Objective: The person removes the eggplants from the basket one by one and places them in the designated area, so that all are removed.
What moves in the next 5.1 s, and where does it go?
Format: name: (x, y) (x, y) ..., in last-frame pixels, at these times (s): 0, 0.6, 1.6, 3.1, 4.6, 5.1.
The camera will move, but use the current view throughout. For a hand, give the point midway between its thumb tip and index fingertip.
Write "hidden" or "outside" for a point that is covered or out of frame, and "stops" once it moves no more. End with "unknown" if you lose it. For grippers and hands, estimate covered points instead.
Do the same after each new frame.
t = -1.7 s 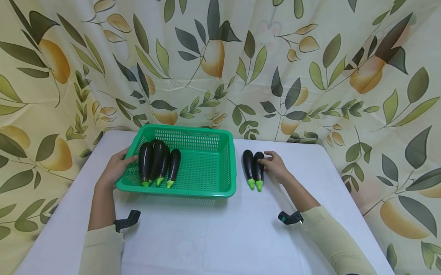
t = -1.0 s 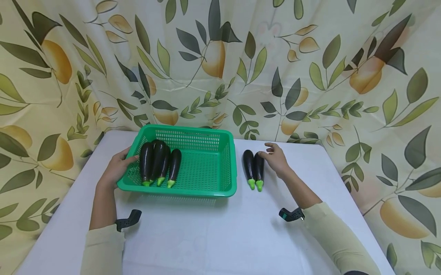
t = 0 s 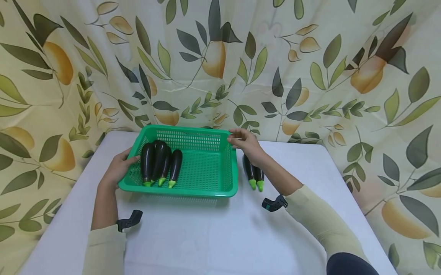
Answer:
dark purple eggplant with green stem: (176, 167) (176, 167) (176, 167) (176, 167) (179, 167) (183, 161)
right hand: (237, 136) (221, 131) (204, 138) (189, 151) (188, 154) (190, 147)

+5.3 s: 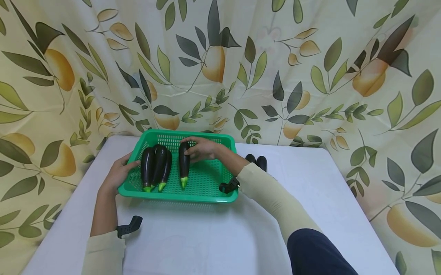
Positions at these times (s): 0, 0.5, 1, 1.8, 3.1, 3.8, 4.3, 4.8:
dark purple eggplant with green stem: (184, 163) (189, 161) (197, 162) (209, 162) (244, 162) (263, 166) (271, 167) (281, 168)
right hand: (191, 148) (198, 146) (207, 146) (219, 147) (254, 148) (273, 152) (282, 154) (292, 157)

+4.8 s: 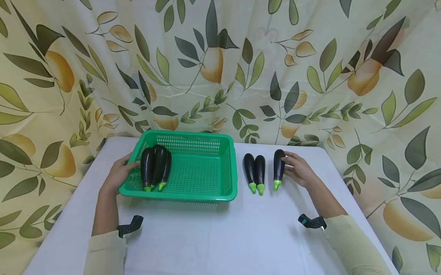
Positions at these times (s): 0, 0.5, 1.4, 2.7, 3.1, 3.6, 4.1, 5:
dark purple eggplant with green stem: (279, 167) (283, 172) (280, 173) (271, 173) stops
right hand: (289, 156) (294, 160) (290, 161) (281, 161) (283, 161) (283, 159) (279, 151) (241, 144)

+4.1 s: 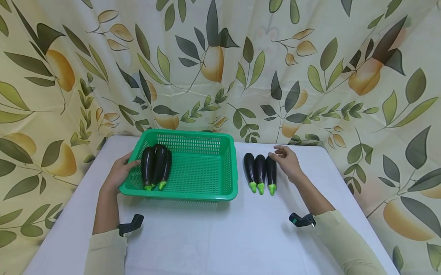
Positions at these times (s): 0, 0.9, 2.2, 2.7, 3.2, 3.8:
right hand: (279, 151) (242, 143) (209, 136) (204, 137) (199, 144) (196, 148)

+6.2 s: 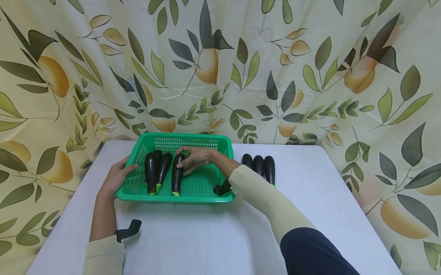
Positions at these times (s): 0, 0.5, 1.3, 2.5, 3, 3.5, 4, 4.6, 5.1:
dark purple eggplant with green stem: (178, 173) (180, 166) (195, 157) (222, 156) (237, 156) (253, 160) (267, 164) (280, 167) (286, 170)
right hand: (186, 161) (184, 153) (199, 143) (230, 141) (245, 140) (261, 144) (274, 149) (288, 153) (296, 158)

